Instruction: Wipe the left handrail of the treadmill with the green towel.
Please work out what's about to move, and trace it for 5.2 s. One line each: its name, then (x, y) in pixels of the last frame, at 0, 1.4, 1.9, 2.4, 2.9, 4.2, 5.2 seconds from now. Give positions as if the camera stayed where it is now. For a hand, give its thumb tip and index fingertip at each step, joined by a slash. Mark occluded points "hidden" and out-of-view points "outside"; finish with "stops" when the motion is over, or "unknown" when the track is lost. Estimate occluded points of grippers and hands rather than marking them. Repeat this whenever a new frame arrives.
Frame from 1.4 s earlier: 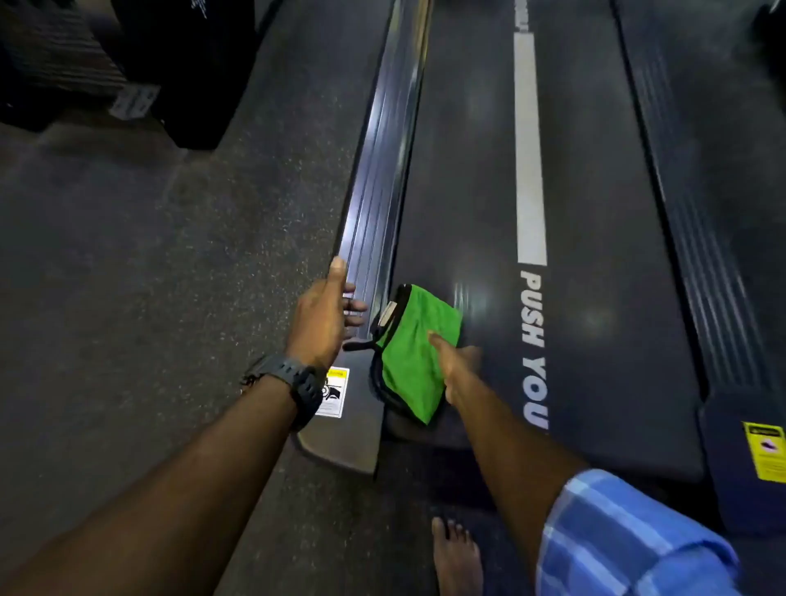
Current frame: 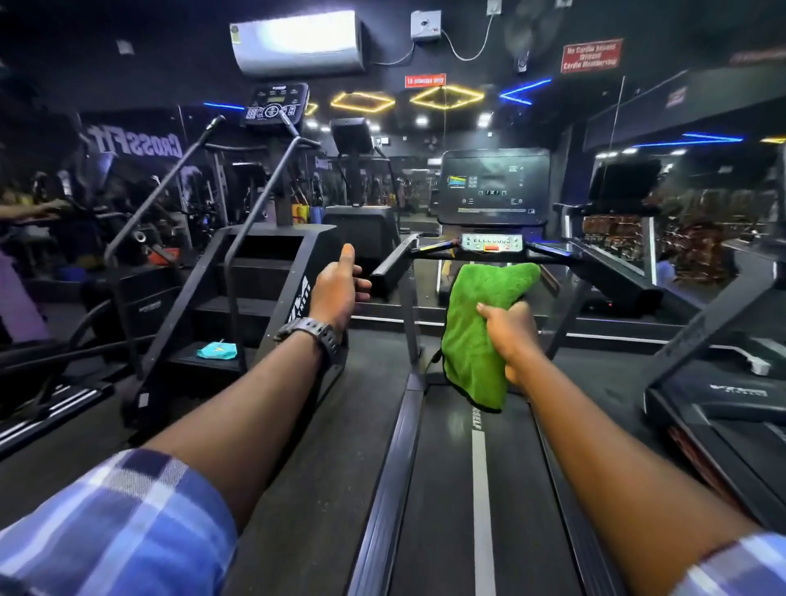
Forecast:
green towel: (481, 329) (406, 241) (386, 268) (392, 264) (391, 268) (392, 266) (392, 260)
left hand: (349, 246)/(365, 275) (376, 242)/(383, 246) (369, 254)/(374, 263) (370, 251)/(376, 262) (373, 253)/(376, 264) (381, 259)/(379, 268) (378, 256)/(384, 265)
right hand: (475, 302)/(484, 311) (411, 241)/(408, 227) (403, 280)/(380, 269) (387, 273)/(371, 262) (396, 287)/(389, 267) (383, 270)/(382, 271) (381, 261)/(381, 260)

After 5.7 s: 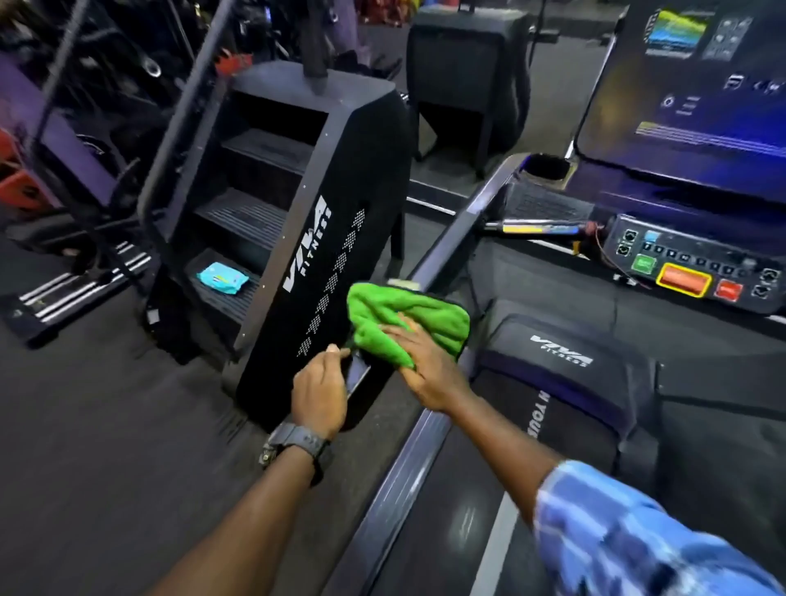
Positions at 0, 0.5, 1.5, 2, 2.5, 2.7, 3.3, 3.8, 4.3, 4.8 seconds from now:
green towel: (405, 322) (429, 291) (424, 337) (444, 311) (447, 265) (436, 287) (449, 264) (438, 298) (461, 265) (472, 246)
left hand: (329, 351)/(349, 355) (342, 353)/(358, 353) (351, 336)/(369, 337) (362, 325)/(379, 325) (403, 323)/(400, 312) (417, 317)/(410, 302) (405, 317)/(406, 294) (406, 313)/(412, 300) (430, 276)/(436, 270) (425, 284)/(434, 269)
right hand: (405, 366)/(385, 330) (398, 308)/(403, 286) (395, 357)/(401, 336) (425, 311)/(440, 293) (425, 272)/(431, 249) (438, 324)/(423, 295) (425, 273)/(431, 249) (423, 298)/(427, 283) (436, 272)/(445, 261) (447, 262)/(443, 245)

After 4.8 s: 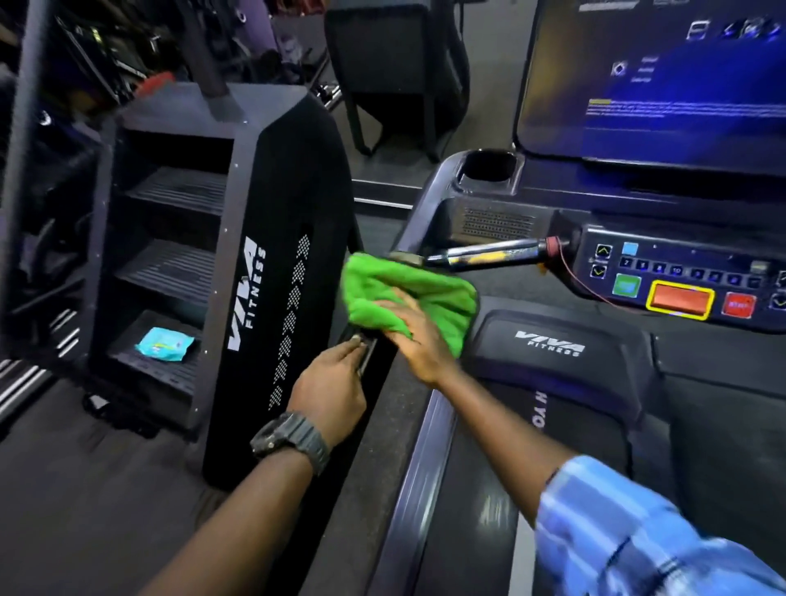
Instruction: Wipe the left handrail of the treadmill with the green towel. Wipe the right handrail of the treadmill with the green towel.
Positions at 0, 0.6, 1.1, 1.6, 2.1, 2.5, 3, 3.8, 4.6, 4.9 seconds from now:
green towel: (409, 302) (421, 292) (351, 483) (310, 526) (291, 465) outside outside (274, 540) (310, 465) (333, 435)
left hand: (353, 376)/(363, 349) (342, 377)/(365, 337) (339, 384)/(354, 369) (340, 390)/(352, 372) (328, 390)/(337, 374) (322, 391)/(341, 373) (313, 389)/(345, 377) (315, 370)/(346, 367) (343, 322)/(364, 323) (348, 299)/(367, 304)
right hand: (382, 331)/(374, 307) (393, 280)/(397, 267) (344, 461)/(339, 443) (298, 503)/(312, 468) (285, 499)/(299, 460) outside/(215, 569) outside/(249, 560) (256, 514)/(278, 471) (294, 470)/(315, 414) (307, 436)/(324, 415)

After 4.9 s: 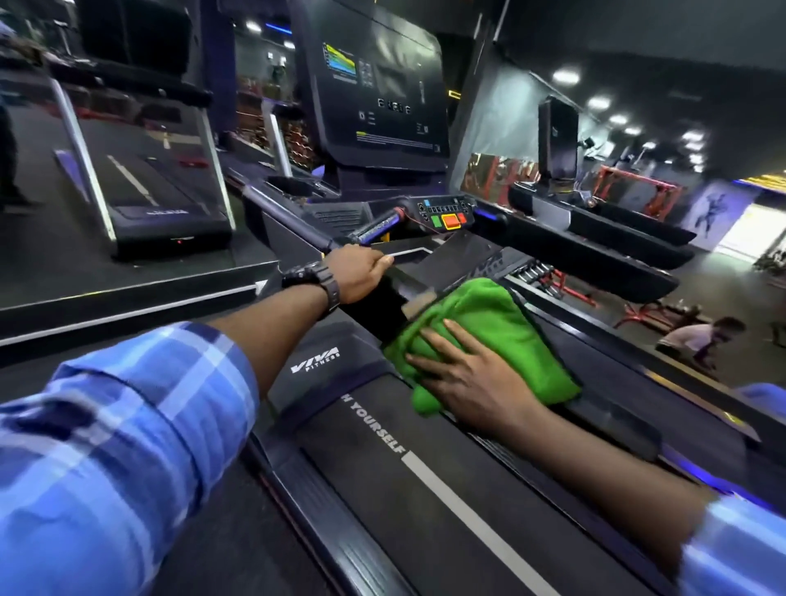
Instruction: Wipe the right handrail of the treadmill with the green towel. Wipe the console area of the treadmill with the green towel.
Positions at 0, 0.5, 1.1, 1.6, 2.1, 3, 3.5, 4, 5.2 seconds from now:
green towel: (481, 344) (435, 326) (410, 297) (446, 295) (565, 380) (557, 360) (436, 297) (427, 281) (380, 222)
left hand: (392, 254)/(379, 269) (370, 241)/(353, 260) (360, 219)/(344, 249) (400, 221)/(378, 248) (474, 268)/(424, 289) (445, 281)/(416, 285) (411, 265)/(392, 265) (415, 257)/(402, 261) (350, 225)/(341, 230)
right hand: (444, 401)/(426, 382) (406, 379)/(400, 370) (369, 347)/(377, 336) (398, 322)/(397, 310) (581, 394)/(568, 399) (552, 366)/(526, 359) (426, 275)/(413, 275) (415, 265)/(389, 246) (381, 236)/(355, 239)

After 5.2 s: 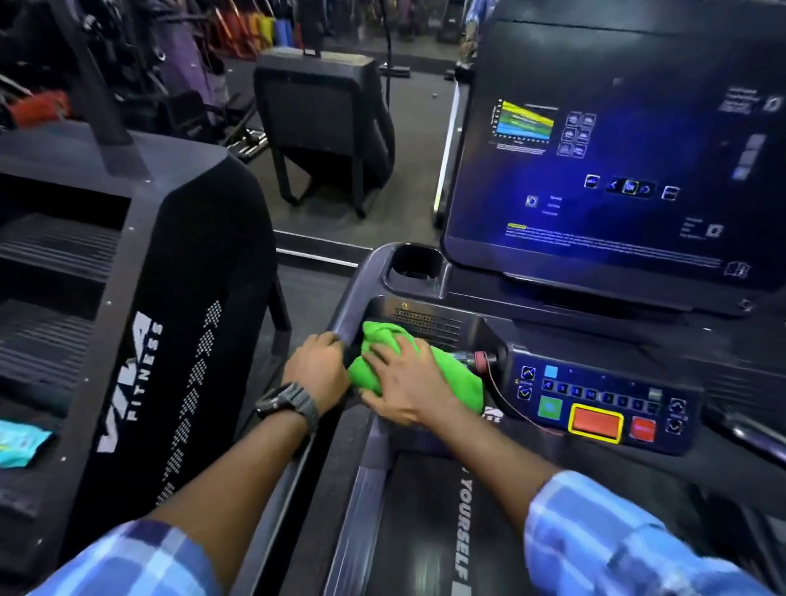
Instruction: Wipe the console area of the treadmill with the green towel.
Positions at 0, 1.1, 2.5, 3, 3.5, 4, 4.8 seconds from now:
green towel: (415, 366) (442, 375) (393, 307) (413, 316) (414, 310) (405, 309) (406, 308)
left hand: (338, 360)/(341, 357) (359, 342)/(355, 332) (353, 285)/(347, 291) (374, 295)/(364, 302) (376, 294)/(368, 302) (376, 286)/(368, 288) (376, 280)/(371, 287)
right hand: (364, 393)/(374, 368) (425, 382)/(413, 359) (378, 295)/(376, 275) (417, 326)/(395, 315) (410, 334)/(398, 332) (392, 286)/(398, 280) (388, 280)/(394, 274)

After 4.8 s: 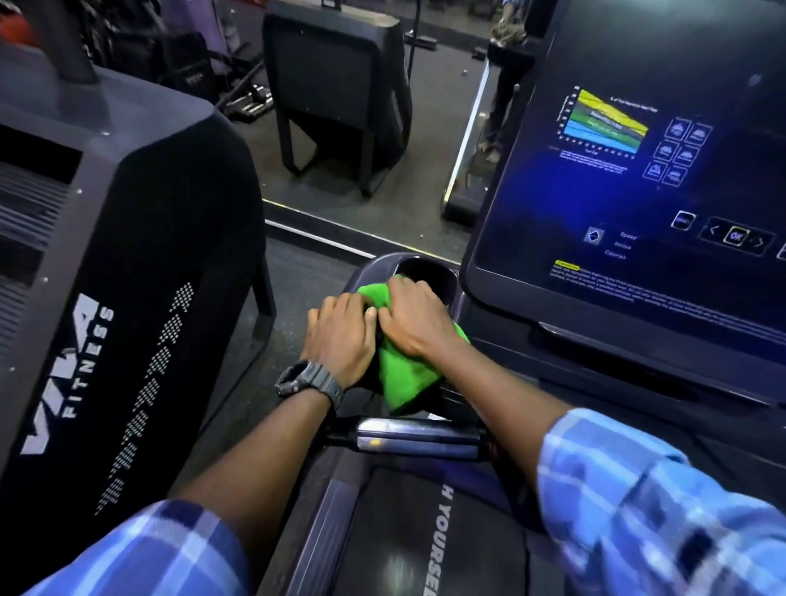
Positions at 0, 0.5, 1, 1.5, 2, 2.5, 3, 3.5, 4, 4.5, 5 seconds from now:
green towel: (405, 348) (403, 336) (426, 279) (413, 303) (414, 310) (433, 342) (466, 439) (463, 459) (469, 458) (595, 434) (650, 507)
left hand: (371, 311)/(363, 316) (374, 311)/(363, 306) (375, 313)/(367, 304) (380, 312)/(373, 309) (376, 313)/(372, 311) (367, 306)/(364, 313) (385, 346)/(378, 353) (406, 363)/(393, 379) (436, 408)/(418, 408) (503, 460)/(467, 452) (587, 472)/(544, 443)
right hand: (387, 310)/(395, 300) (378, 299)/(382, 283) (434, 253)/(441, 251) (405, 276)/(419, 282) (403, 278)/(417, 282) (404, 361)/(410, 317) (437, 412)/(452, 421) (420, 469)/(432, 407) (419, 464)/(431, 421) (614, 424)/(591, 395) (659, 504)/(627, 456)

